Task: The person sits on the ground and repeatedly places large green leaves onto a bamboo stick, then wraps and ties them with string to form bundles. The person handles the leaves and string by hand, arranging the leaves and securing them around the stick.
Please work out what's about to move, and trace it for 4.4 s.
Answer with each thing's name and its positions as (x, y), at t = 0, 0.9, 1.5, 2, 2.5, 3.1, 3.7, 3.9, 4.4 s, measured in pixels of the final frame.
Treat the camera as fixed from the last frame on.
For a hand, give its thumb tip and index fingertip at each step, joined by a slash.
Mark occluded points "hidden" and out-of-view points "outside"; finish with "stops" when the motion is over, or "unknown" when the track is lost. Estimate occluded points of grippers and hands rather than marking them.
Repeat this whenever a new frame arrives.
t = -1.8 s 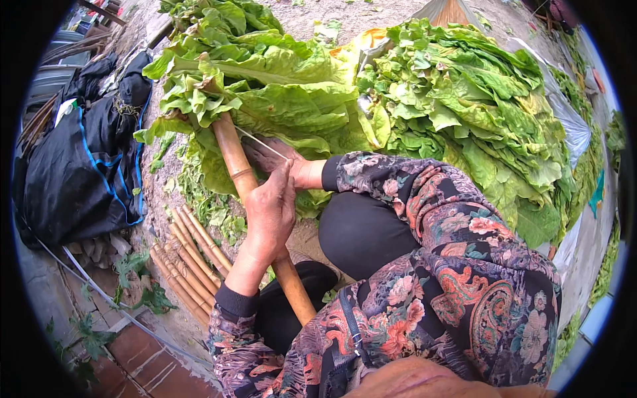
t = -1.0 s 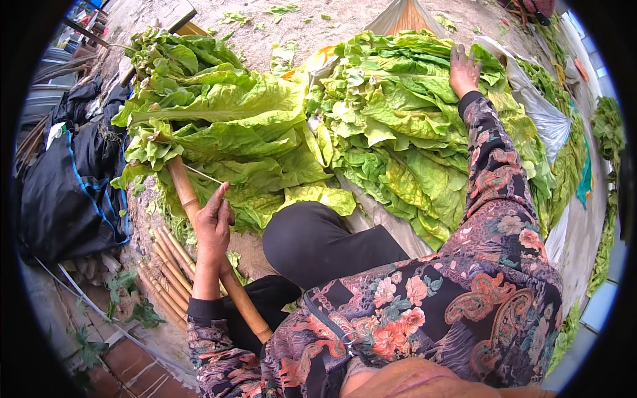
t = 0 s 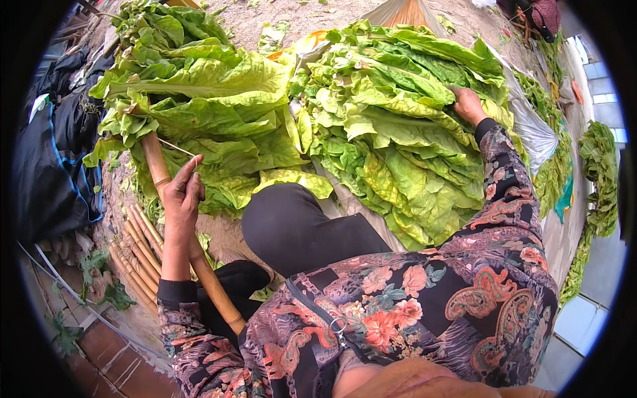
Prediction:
white string: (176, 147) (161, 156) (158, 155) (170, 146) (170, 173) (158, 169) (122, 127) (118, 136) (105, 171)
bunch of green leaves: (418, 80) (465, 144) (456, 123) (381, 163) (262, 201) (250, 274) (186, 175) (197, 147) (167, 187)
left hand: (196, 176)/(197, 157) (175, 178)/(172, 165) (172, 175)/(171, 165) (207, 165)/(201, 146) (220, 172)/(225, 168) (237, 200)/(217, 165) (86, 125)/(86, 121) (158, 158)/(160, 156) (94, 172)/(102, 171)
right hand: (450, 100)/(444, 87) (459, 156)/(461, 156) (479, 133)/(491, 130) (437, 175)/(440, 162) (370, 147)/(366, 134) (302, 192)/(281, 125) (202, 108)/(173, 109) (214, 126)/(204, 105) (216, 126)/(192, 108)

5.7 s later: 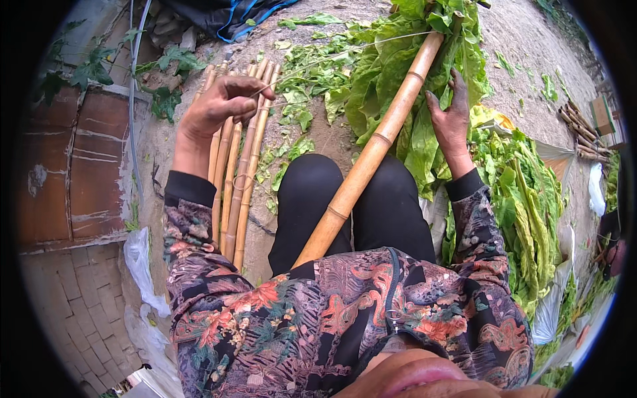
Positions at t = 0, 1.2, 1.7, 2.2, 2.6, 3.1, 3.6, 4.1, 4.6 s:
white string: (343, 52) (442, 71) (429, 100) (447, 70) (444, 70) (386, 85) (285, 196) (454, 94) (449, 71)
bunch of yellow-green leaves: hidden (498, 253) (498, 247) (462, 201) (446, 197) (444, 162) (441, 148) (434, 172) (444, 172)
left hand: (259, 102)/(270, 97) (429, 90)/(438, 95) (425, 126)/(426, 121) (451, 150)/(455, 132) (441, 153)/(448, 121) (337, 130)/(344, 133) (406, 19)/(405, 20) (446, 118)/(449, 111) (443, 88)/(449, 86)
right hand: (427, 93)/(454, 70) (475, 209)/(492, 195) (512, 239)/(524, 228) (492, 173)/(497, 147) (436, 183)/(439, 152) (431, 110)/(430, 99) (422, 97)/(415, 89) (434, 125)/(445, 107) (432, 274)/(444, 266)

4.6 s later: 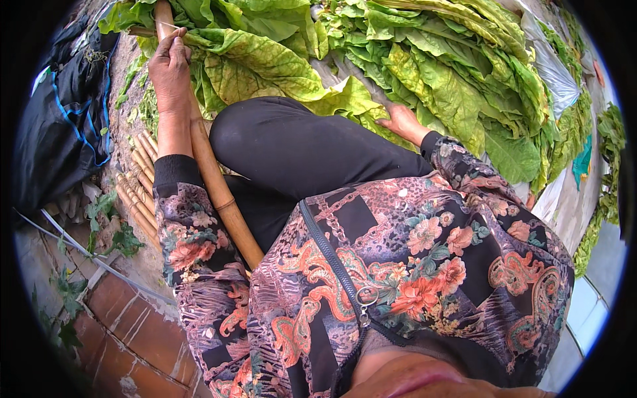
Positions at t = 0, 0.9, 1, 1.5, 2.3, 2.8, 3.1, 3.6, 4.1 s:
white string: (169, 26) (157, 30) (156, 32) (157, 35) (165, 24) hidden hidden hidden (174, 14)
bunch of long green leaves: (448, 25) (448, 25) (448, 25) outside outside outside (228, 0) outside outside
left hand: (178, 37)/(184, 28) (167, 42)/(172, 33) (167, 43)/(172, 35) (168, 48)/(171, 39) (200, 22)/(200, 22) (166, 26)/(169, 25) (166, 24)/(173, 20) (158, 55)/(163, 54) (197, 21)/(198, 20)
right hand: (380, 119)/(383, 103) (444, 68)/(454, 47) (438, 73)/(443, 53) outside outside outside (205, 39)/outside (242, 4)/outside outside

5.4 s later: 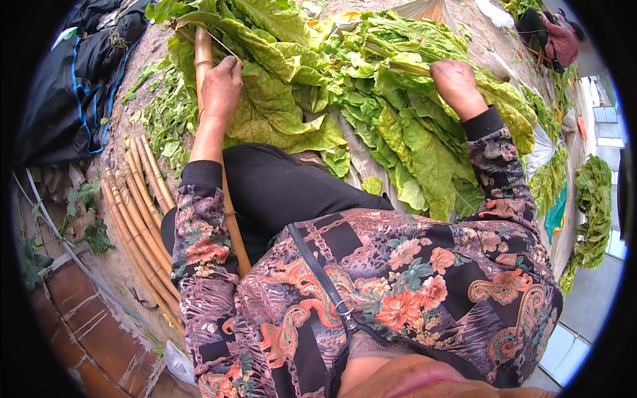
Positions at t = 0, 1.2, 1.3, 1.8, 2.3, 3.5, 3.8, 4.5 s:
white string: (222, 46) (222, 45) (222, 45) (220, 41) (202, 54) (204, 50) (209, 42) (216, 49)
bunch of yellow-green leaves: (458, 80) (443, 84) (432, 80) (269, 109) (271, 103) (272, 118) stops
bunch of broad green leaves: hidden hidden hidden (445, 104) (445, 104) (445, 104) (445, 104) (452, 81)
left hand: (241, 62)/(238, 61) (245, 60)/(243, 59) (246, 60)/(245, 60) (243, 64)/(233, 49) (201, 86)/(206, 86) (217, 60)/(215, 55) (220, 52)/(218, 56) (233, 60)/(231, 62)
right hand: (441, 73)/(440, 73) (432, 87)/(432, 65) (423, 88)/(427, 60) (273, 103)/(275, 91) (251, 82)/(245, 74) (297, 99)/(297, 83) (405, 107)/(405, 96) (432, 83)/(434, 80)

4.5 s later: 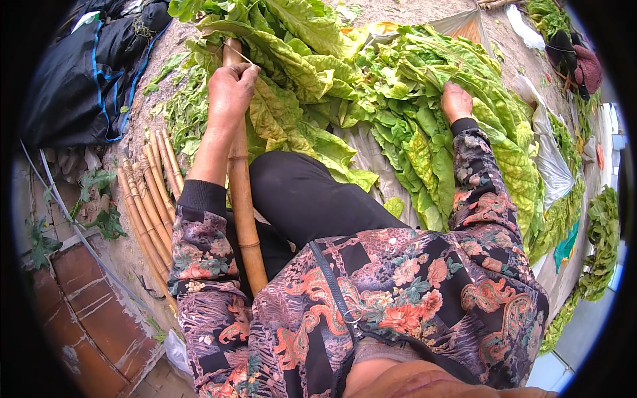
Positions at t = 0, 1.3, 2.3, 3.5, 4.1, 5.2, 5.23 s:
white string: (239, 54) (241, 49) hidden (254, 73) (247, 59) (240, 100) (242, 98)
bunch of broad green leaves: (468, 95) (320, 104) (319, 96) (324, 106) hidden hidden hidden
bunch of green leaves: hidden hidden (479, 85) (493, 74) (376, 104) (290, 82) (289, 81)
left hand: (256, 66)/(253, 68) (284, 76)/(272, 72) (216, 80)/(221, 85) (265, 91)/(261, 98) (286, 72)/(277, 59) (233, 146)/(235, 145) (232, 146)/(234, 145)
right hand: (449, 94)/(451, 91) (317, 103)/(309, 78) (239, 99)/(262, 57) (457, 64)/(455, 47) (371, 103)/(367, 73) (267, 109)/(268, 105) (261, 107)/(262, 106)

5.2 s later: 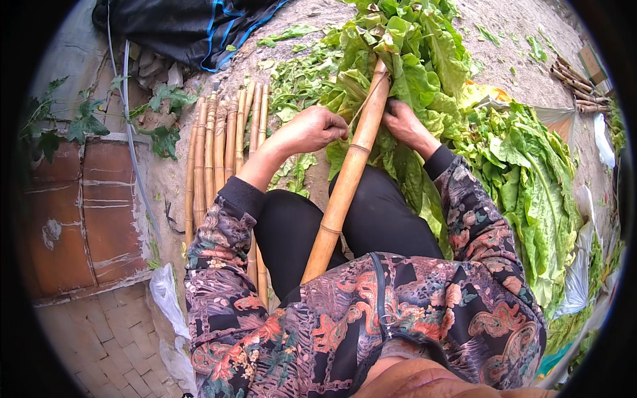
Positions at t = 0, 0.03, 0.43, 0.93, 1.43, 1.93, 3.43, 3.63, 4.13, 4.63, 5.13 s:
white string: (366, 98) (366, 97) (378, 65) (390, 87) (385, 89) (393, 89) hidden (411, 127) (403, 127) (408, 123) (414, 118)
bunch of green leaves: (413, 104) (412, 104) (425, 98) (436, 124) (436, 124) (436, 124) hidden hidden hidden hidden hidden
bunch of green leaves: hidden hidden hidden (559, 168) (566, 170) (556, 174) (457, 146) (457, 146) (457, 146) (457, 146) hidden
bunch of broad green leaves: hidden hidden hidden hidden hidden hidden (551, 222) (551, 222) (569, 179) (559, 185) (464, 173)
left hand: (343, 132)/(343, 132) (340, 132)/(340, 131) (370, 54)/(363, 51) (398, 111)/(401, 110) (395, 113)/(398, 110) (408, 112)/(408, 106) (383, 149)/(386, 153) (412, 144)/(410, 148) (406, 143)/(404, 147) (426, 141)/(421, 145) (410, 137)/(408, 134)
right hand: (380, 116)/(380, 113) (375, 112)/(374, 110) (370, 93)/(365, 92) (530, 133)/(532, 123) (551, 147)/(553, 150) (541, 152)/(541, 145) (524, 155)/(535, 154) (513, 167)/(521, 164) (575, 168)/(581, 165) (542, 170)/(546, 157) (471, 180)/(469, 161)

